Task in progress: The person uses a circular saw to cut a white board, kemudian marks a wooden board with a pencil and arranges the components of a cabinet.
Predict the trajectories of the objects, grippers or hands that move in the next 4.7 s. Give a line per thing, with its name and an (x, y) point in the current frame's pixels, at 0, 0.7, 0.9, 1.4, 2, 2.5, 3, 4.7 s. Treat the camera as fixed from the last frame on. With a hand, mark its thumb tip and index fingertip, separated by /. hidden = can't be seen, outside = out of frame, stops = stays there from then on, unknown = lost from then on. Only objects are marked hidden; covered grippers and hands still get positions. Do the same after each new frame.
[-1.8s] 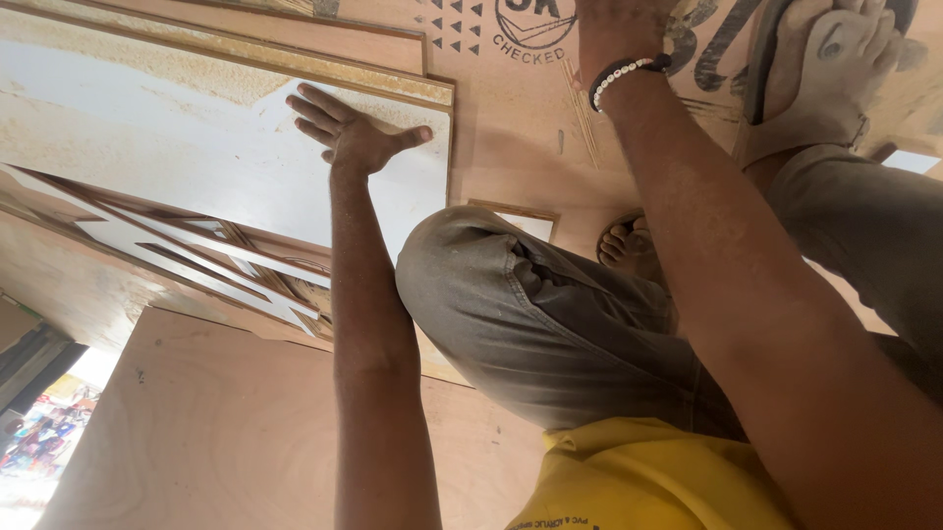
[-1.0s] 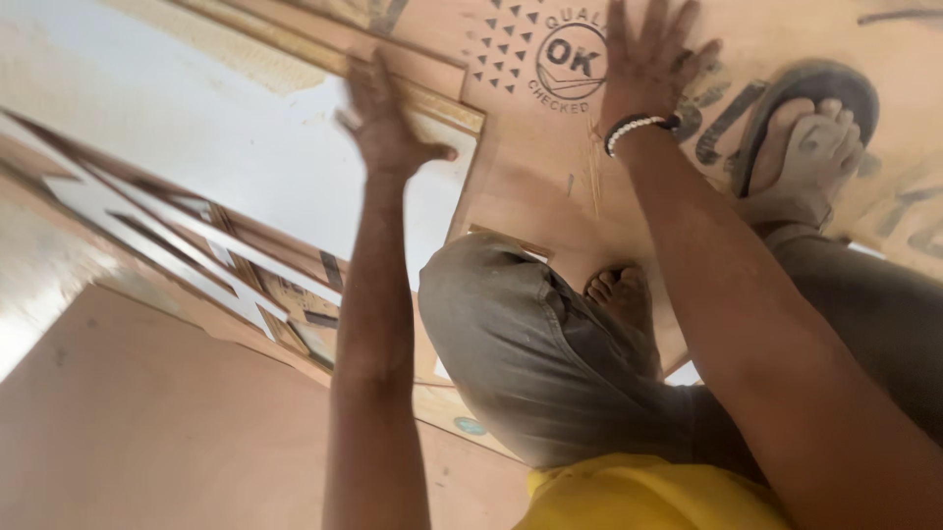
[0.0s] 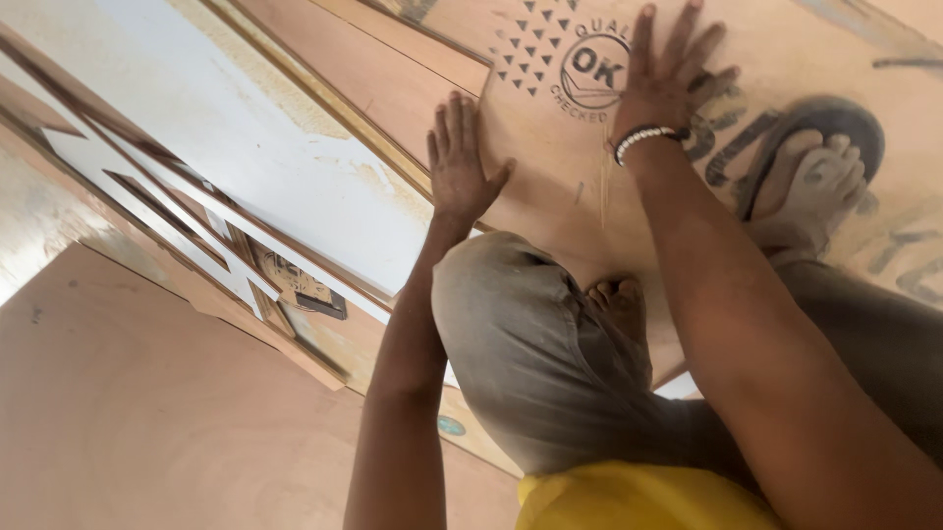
wide white-laminated plywood board: (206, 125) (206, 125) (206, 125) (206, 125) (206, 125) (206, 125) (206, 125) (268, 107)
narrow plywood plank with glue-stained white face: (287, 88) (287, 88) (287, 88) (287, 88) (366, 166) (332, 120) (320, 107) (215, 189)
left hand: (510, 164)/(464, 101) (498, 167)/(436, 107) (501, 176)/(434, 117) (503, 177)/(435, 119) (438, 248)/(462, 235) (434, 219)/(453, 208) (435, 228)/(447, 220) (485, 217)/(415, 199)
right hand: (633, 110)/(648, 6) (635, 108)/(647, 2) (649, 90)/outside (614, 122)/outside (597, 148)/(634, 14) (593, 150)/(633, 15) (487, 188)/(494, 159) outside

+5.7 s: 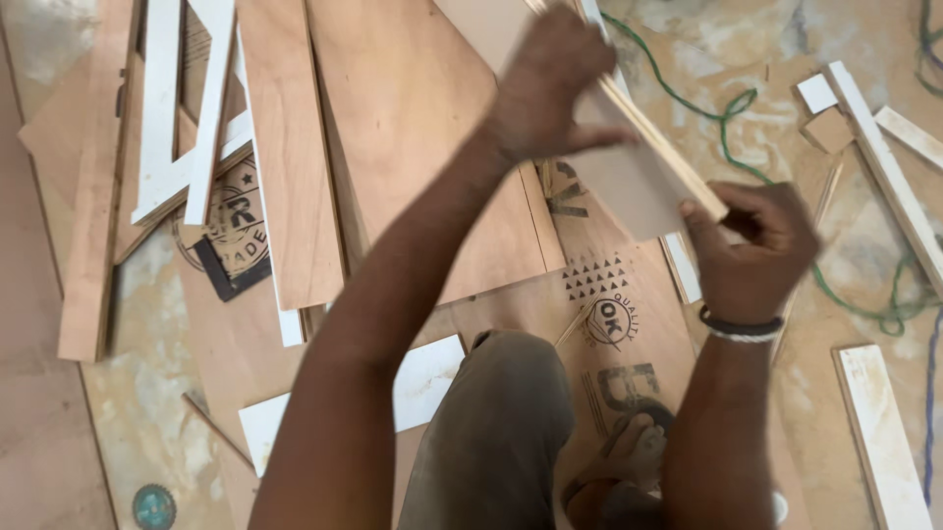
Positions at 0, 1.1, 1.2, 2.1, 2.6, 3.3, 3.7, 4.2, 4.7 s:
wide white-laminated plywood board: (582, 96) outside outside hidden hidden hidden hidden hidden hidden
left hand: (629, 147)/(598, 74) (606, 128)/(634, 116) (604, 152)/(628, 127) (640, 30)/(634, 41) unknown
right hand: (684, 203)/(709, 190) (653, 170)/(666, 140) (637, 184)/(656, 154) (781, 79)/(780, 53) unknown

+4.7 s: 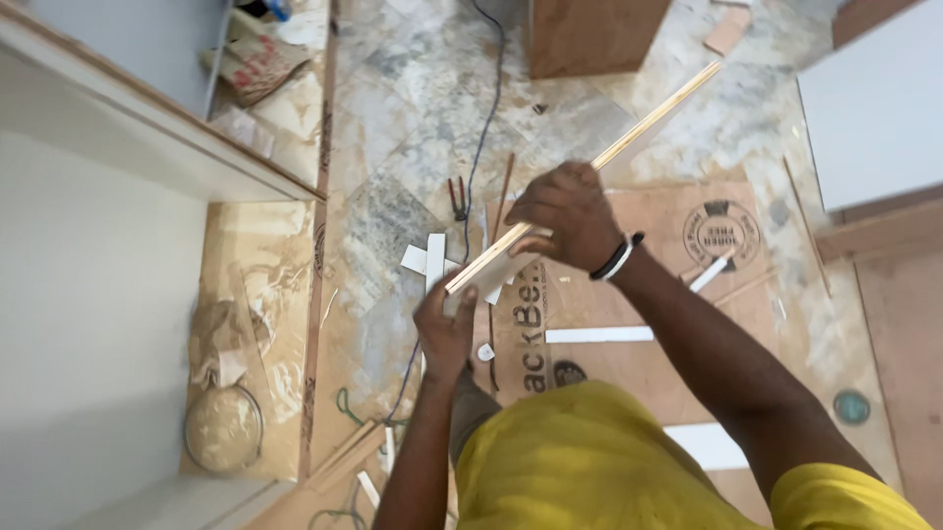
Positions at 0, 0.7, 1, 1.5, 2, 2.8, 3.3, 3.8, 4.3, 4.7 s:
wide white-laminated plywood board: (567, 199) (475, 76) (513, 45) (571, 45) (490, 14) (479, 3) (504, 9) (510, 8) (508, 9) (494, 1)
light blue pen: hidden hidden hidden outside outside outside (521, 13) (504, 20) (466, 10) (474, 16)
left hand: (475, 287)/(462, 267) (427, 75)/(431, 59) (446, 64)/(449, 47) (506, 17)/outside (474, 28)/outside (401, 51)/(401, 22) (456, 41)/(481, 18) (465, 25)/(508, 21) (463, 31)/(509, 16) (444, 4)/(506, 8)
right hand: (512, 256)/(509, 226) (595, 162)/(607, 141) (632, 102)/(643, 90) outside outside outside outside outside outside outside

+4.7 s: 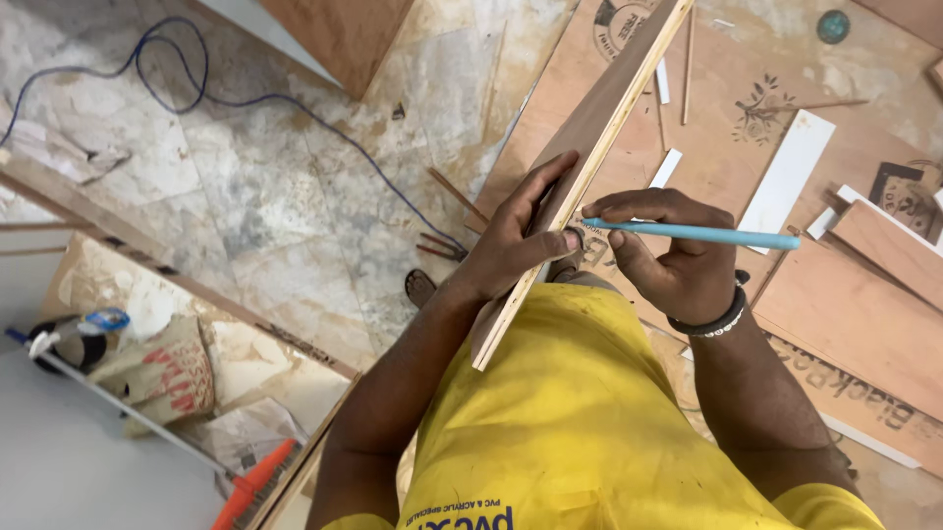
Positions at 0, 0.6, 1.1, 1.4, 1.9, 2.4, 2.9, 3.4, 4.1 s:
wide white-laminated plywood board: (586, 169) (583, 143) (592, 137) (575, 158) (573, 172) (571, 178) (566, 177) (572, 176) (575, 139)
light blue pen: (690, 233) (665, 199) (681, 199) (671, 205) (671, 216) (666, 219) (663, 220) (674, 220) (629, 196)
left hand: (572, 239)/(570, 153) (566, 233)/(566, 149) (566, 233)/(569, 149) (562, 233)/(564, 148) (567, 234)/(568, 150) (567, 234)/(568, 149) (564, 232)/(565, 147) (570, 234)/(569, 149) (529, 225)/(531, 151)
right hand: (609, 227)/(607, 215) (591, 201)/(599, 192) (591, 198)/(600, 191) (581, 207)/(594, 195) (576, 216)/(590, 203) (575, 216)/(585, 205) (574, 215)/(582, 204) (582, 212)/(589, 202) (586, 213)/(589, 192)

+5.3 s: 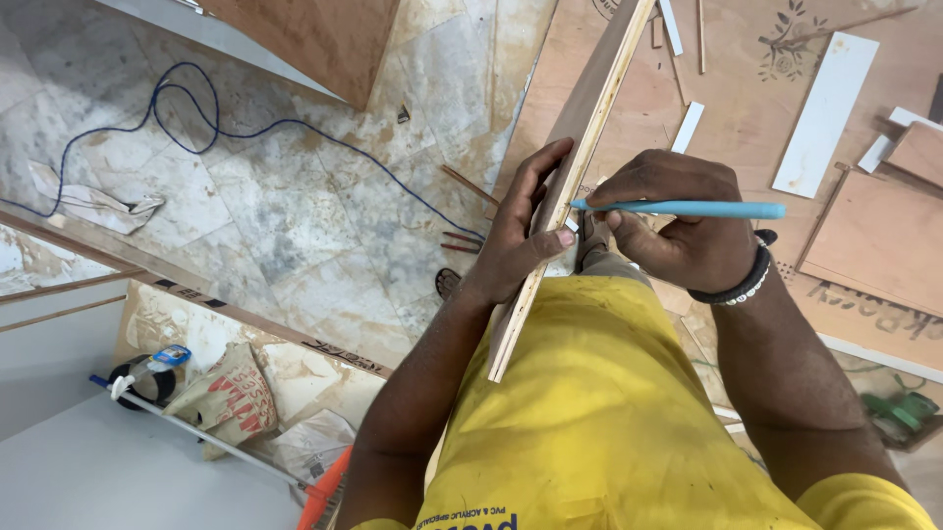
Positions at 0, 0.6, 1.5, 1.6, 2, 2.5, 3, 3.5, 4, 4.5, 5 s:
light blue pen: (678, 209) (679, 199) (699, 189) (719, 172) (664, 235) (701, 154) (736, 120) (712, 136) (730, 129) (736, 123) (714, 113)
left hand: (567, 236)/(562, 141) (566, 235)/(560, 138) (567, 237)/(563, 141) (567, 236)/(562, 141) (568, 236)/(564, 139) (571, 239)/(566, 142) (584, 179)/(574, 107) (596, 179)/(587, 99) (600, 178)/(590, 99) (595, 178)/(588, 100) (591, 176)/(583, 96)
right hand: (604, 211)/(598, 200) (603, 201)/(600, 187) (621, 182)/(616, 175) (637, 167)/(631, 165) (589, 236)/(586, 223) (623, 155)/(621, 152) (645, 135)/(642, 133) (631, 146)/(628, 143) (641, 135)/(641, 135) (654, 121)/(652, 118) (636, 128)/(625, 125)

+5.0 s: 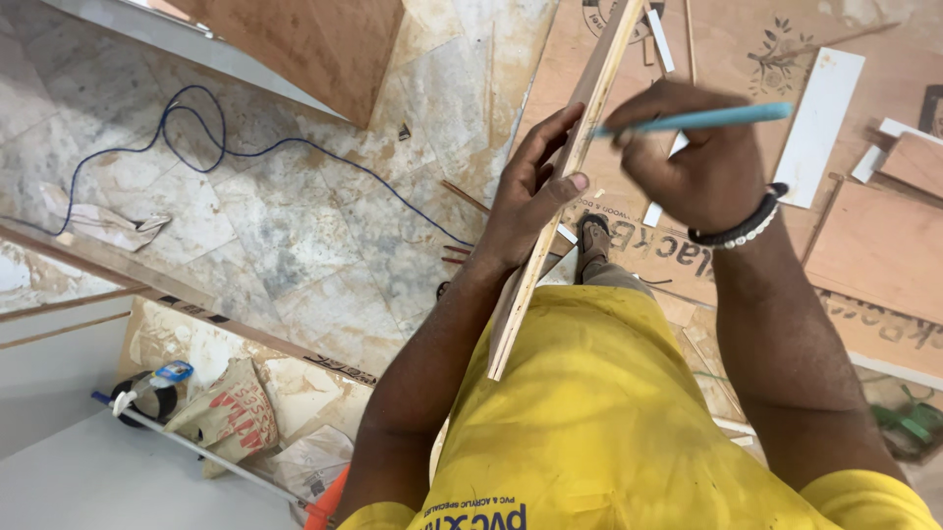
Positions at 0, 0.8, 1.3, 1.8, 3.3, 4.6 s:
wide white-laminated plywood board: (575, 159) (531, 168) (410, 304) (402, 317) (260, 329) outside
left hand: (582, 181)/(574, 108) (532, 179)/(533, 109) (410, 341)/(421, 259) (367, 371)/(376, 292) (138, 367)/(113, 353) outside
right hand: (621, 134)/(612, 132) (668, 150)/(669, 97) (549, 149)/(568, 84) (477, 133)/(461, 109) (372, 308)/(385, 284) (68, 132)/(83, 121)

